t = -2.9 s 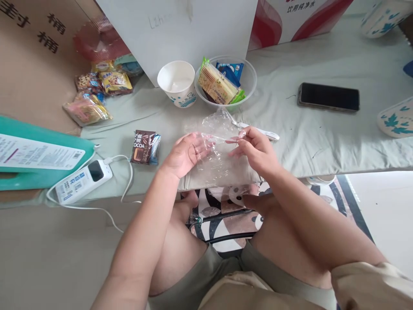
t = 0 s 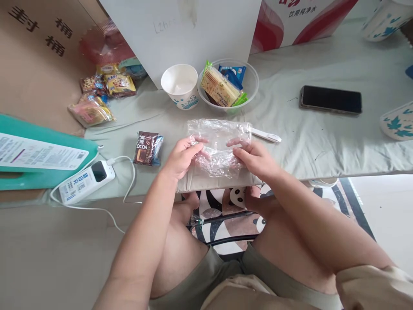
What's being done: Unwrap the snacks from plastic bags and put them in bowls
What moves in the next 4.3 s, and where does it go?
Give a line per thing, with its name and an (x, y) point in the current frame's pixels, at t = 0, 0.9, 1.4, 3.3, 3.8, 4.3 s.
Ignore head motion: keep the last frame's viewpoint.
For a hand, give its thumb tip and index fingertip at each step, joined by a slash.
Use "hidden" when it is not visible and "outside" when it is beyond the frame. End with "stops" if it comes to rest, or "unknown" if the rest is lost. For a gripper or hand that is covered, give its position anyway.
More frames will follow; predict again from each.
clear plastic wrap: (148, 148) (148, 148) (148, 148) (148, 148) (148, 148) (214, 146)
brown cocoa snack packet: (146, 148) (146, 148) (146, 148) (146, 148) (146, 148) (217, 135)
light blue snack packet: (157, 151) (157, 151) (157, 151) (157, 151) (157, 151) (232, 138)
left hand: (208, 146)/(207, 143) (217, 148)/(210, 134) (218, 148)/(221, 146) (182, 143)/(179, 147) (203, 155)/(199, 160) (214, 190)/(211, 191)
right hand: (228, 151)/(226, 148) (229, 151)/(238, 151) (229, 148)/(233, 134) unknown

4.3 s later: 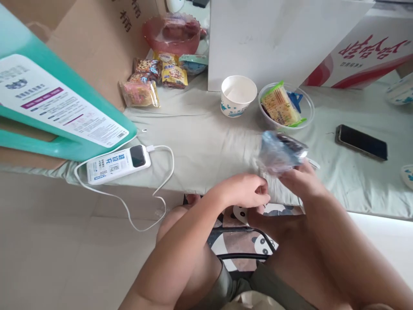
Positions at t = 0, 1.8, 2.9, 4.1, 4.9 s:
clear plastic wrap: (279, 155) hidden (251, 153) (253, 152) (257, 147)
light blue snack packet: (279, 151) hidden (240, 155) (246, 153) (250, 150)
white craft knife: (312, 164) (284, 164) (303, 153) stops
right hand: (275, 165)/(272, 155) (278, 171)/(274, 179) (274, 168)/(268, 155) (301, 160)/(298, 161) (308, 156)/(306, 156)

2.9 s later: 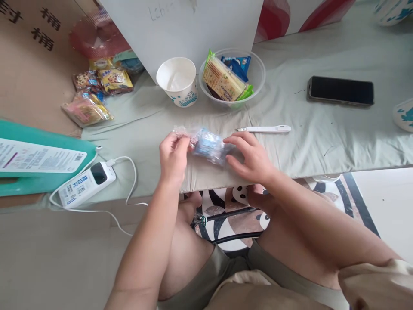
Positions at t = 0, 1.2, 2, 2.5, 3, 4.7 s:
clear plastic wrap: (204, 146) (209, 143) (208, 137) (223, 157) (220, 155) (216, 165)
light blue snack packet: (210, 146) (218, 142) (219, 138) (223, 144) (224, 144) (249, 60)
left hand: (190, 137)/(190, 139) (169, 135)/(164, 141) (160, 126)/(156, 131) (206, 152)/(205, 149) (195, 153)/(196, 154) (190, 136)/(194, 146)
right hand: (230, 155)/(222, 142) (263, 138)/(258, 140) (262, 134)/(259, 134) (241, 171)/(242, 177) (244, 150)/(246, 152) (230, 46)/(253, 37)

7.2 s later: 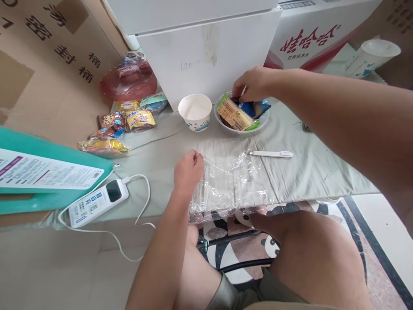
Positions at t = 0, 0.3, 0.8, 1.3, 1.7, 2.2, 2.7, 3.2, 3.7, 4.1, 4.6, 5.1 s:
clear plastic wrap: (230, 183) (230, 184) (228, 191) (236, 174) (232, 173) (231, 173) (227, 165) (223, 157) (225, 165) (219, 168) (205, 177) (214, 181)
left hand: (198, 156)/(200, 165) (198, 156)/(199, 165) (211, 162)/(208, 171) (207, 173)/(203, 160) (184, 143)/(184, 148) (195, 152)/(189, 156) (194, 161)/(188, 151) (182, 156)/(180, 154) (188, 164)/(189, 162) (195, 167)/(193, 166) (183, 162)/(184, 159) (183, 156)/(182, 153)
right hand: (242, 101)/(235, 98) (256, 93)/(244, 92) (244, 169)/(240, 157) (265, 148)/(269, 149) (257, 162)/(257, 161) (267, 155)/(264, 144) (267, 151)/(272, 150) (277, 148)/(282, 148) (274, 158)/(270, 152) (240, 160)/(233, 161) (244, 199)/(233, 198) (237, 217)/(228, 211)

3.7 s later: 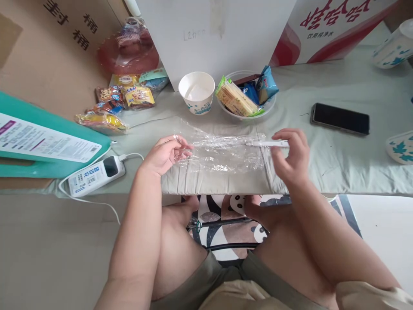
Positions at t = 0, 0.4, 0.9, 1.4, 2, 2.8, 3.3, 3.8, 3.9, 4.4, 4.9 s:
clear plastic wrap: (221, 152) (215, 155) (199, 162) (208, 166) (210, 169) (224, 153) (226, 155) (227, 150) (230, 150) (240, 177) (233, 164)
left hand: (183, 146)/(184, 145) (190, 151)/(188, 149) (179, 145)/(180, 141) (179, 139)/(178, 135) (183, 138)/(182, 128) (210, 151)/(199, 128) (216, 157)/(209, 138) (217, 156)/(197, 129) (218, 153)/(205, 135) (223, 146)/(232, 138) (214, 145)/(205, 140)
right hand: (271, 149)/(268, 141) (237, 148)/(229, 149) (234, 186)/(224, 184) (226, 202)/(219, 196) (229, 167)/(229, 172) (242, 153)/(240, 147) (248, 150)/(250, 143) (254, 152)/(261, 128) (256, 154)/(262, 129) (268, 157)/(258, 134) (257, 157)/(255, 146)

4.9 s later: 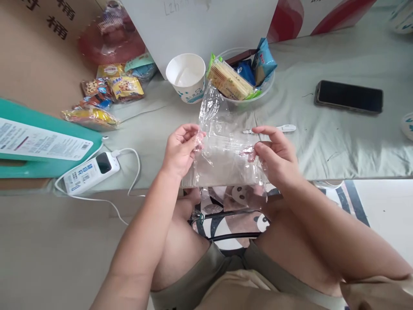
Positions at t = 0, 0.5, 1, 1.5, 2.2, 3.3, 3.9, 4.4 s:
clear plastic wrap: (227, 153) (221, 149) (230, 149) (219, 143) (219, 147) (228, 168) (222, 160) (227, 157)
left hand: (206, 134)/(197, 129) (188, 124)/(180, 126) (214, 147)/(203, 117) (186, 129)/(185, 122) (201, 139)/(200, 113) (210, 151)/(206, 156) (197, 135)/(184, 139) (203, 133)/(200, 130)
right hand: (253, 144)/(250, 133) (249, 142)/(246, 134) (258, 135)/(256, 131) (247, 140)/(246, 142) (245, 146)/(245, 144) (242, 147)/(245, 155) (237, 156)/(237, 159) (236, 151)/(242, 155)

